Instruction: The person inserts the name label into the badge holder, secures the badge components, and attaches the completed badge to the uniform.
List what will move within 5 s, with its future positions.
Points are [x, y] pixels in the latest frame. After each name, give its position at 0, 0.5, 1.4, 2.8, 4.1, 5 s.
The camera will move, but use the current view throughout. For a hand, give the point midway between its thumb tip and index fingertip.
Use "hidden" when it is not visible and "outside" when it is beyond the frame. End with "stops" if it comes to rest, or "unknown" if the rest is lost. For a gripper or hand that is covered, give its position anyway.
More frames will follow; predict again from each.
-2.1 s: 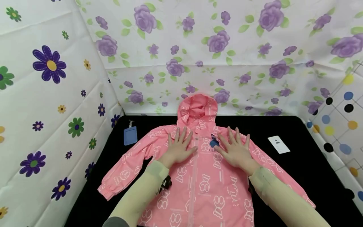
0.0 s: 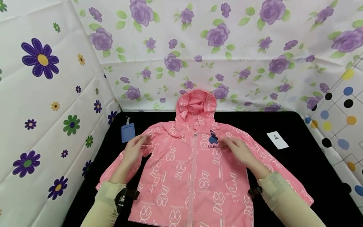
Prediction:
left hand: [147, 135] [138, 136] [126, 130] [128, 132] [128, 132] [123, 132]
right hand: [217, 139] [220, 140] [218, 141] [213, 145] stops

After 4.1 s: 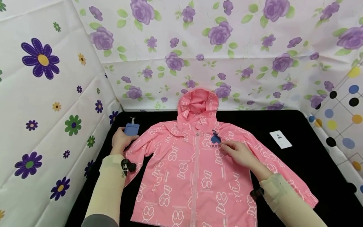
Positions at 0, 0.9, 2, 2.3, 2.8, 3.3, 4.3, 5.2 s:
blue badge holder: [132, 131] [127, 132] [133, 126] [143, 128] [158, 126] [179, 123] [203, 128] [207, 131]
metal badge clip with clear strap: [133, 120] [134, 121] [141, 112] [153, 113] [171, 115] [195, 114] [224, 127] [230, 128]
left hand: [130, 131] [124, 132] [130, 124] [139, 126] [153, 124] [173, 122] [196, 128] [196, 129]
right hand: [217, 144] [215, 146] [217, 145] [218, 144] [226, 135] [231, 129] [228, 126] [232, 129]

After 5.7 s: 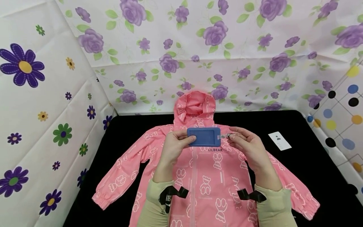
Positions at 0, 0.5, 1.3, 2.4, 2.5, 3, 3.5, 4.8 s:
blue badge holder: [204, 137] [202, 137] [205, 140] [211, 136] [211, 136] [209, 134] [211, 137] [210, 143]
metal badge clip with clear strap: [227, 136] [222, 138] [220, 139] [216, 139] [216, 139] [216, 139] [216, 140] [214, 142]
left hand: [193, 134] [190, 132] [191, 132] [208, 137] [208, 138] [209, 138] [209, 138] [204, 142]
right hand: [227, 134] [223, 138] [222, 138] [219, 139] [218, 139] [218, 139] [217, 141] [215, 143]

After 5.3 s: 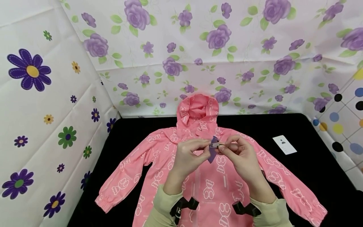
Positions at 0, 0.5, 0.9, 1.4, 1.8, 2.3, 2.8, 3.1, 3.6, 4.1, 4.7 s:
blue badge holder: [213, 149] [212, 146] [215, 148] [221, 151] [223, 153] [220, 153] [212, 150] stops
metal badge clip with clear strap: [218, 145] [218, 142] [224, 143] [230, 144] [231, 144] [232, 143] stops
left hand: [206, 145] [205, 139] [205, 136] [214, 145] [215, 147] [212, 146] [205, 141] stops
right hand: [220, 146] [222, 141] [227, 138] [231, 136] [232, 136] [234, 135] [233, 136] stops

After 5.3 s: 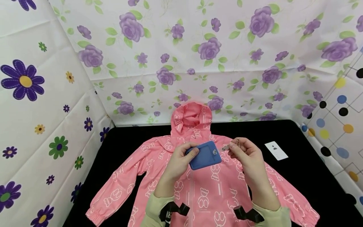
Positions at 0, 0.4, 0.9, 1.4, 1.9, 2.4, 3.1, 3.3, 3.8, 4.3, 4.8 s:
blue badge holder: [204, 156] [204, 156] [202, 155] stops
metal badge clip with clear strap: [226, 148] [226, 147] [226, 145] [225, 145] [223, 154] [222, 157] stops
left hand: [198, 148] [197, 148] [194, 147] stops
right hand: [227, 144] [227, 144] [230, 142] [227, 144] [219, 152] [219, 154] [221, 153] [222, 153] [222, 152] [223, 152] [225, 150]

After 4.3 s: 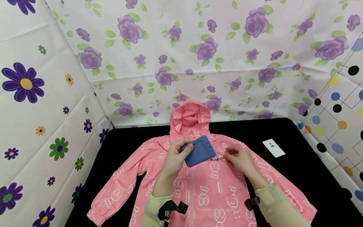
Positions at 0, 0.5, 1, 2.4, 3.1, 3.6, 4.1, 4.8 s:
blue badge holder: [199, 151] [199, 151] [200, 151] [200, 148] [200, 146] [201, 145] [202, 143] [206, 144]
right hand: [222, 150] [224, 149] [229, 144] [229, 141] [229, 144] [223, 147] [219, 149] [222, 140]

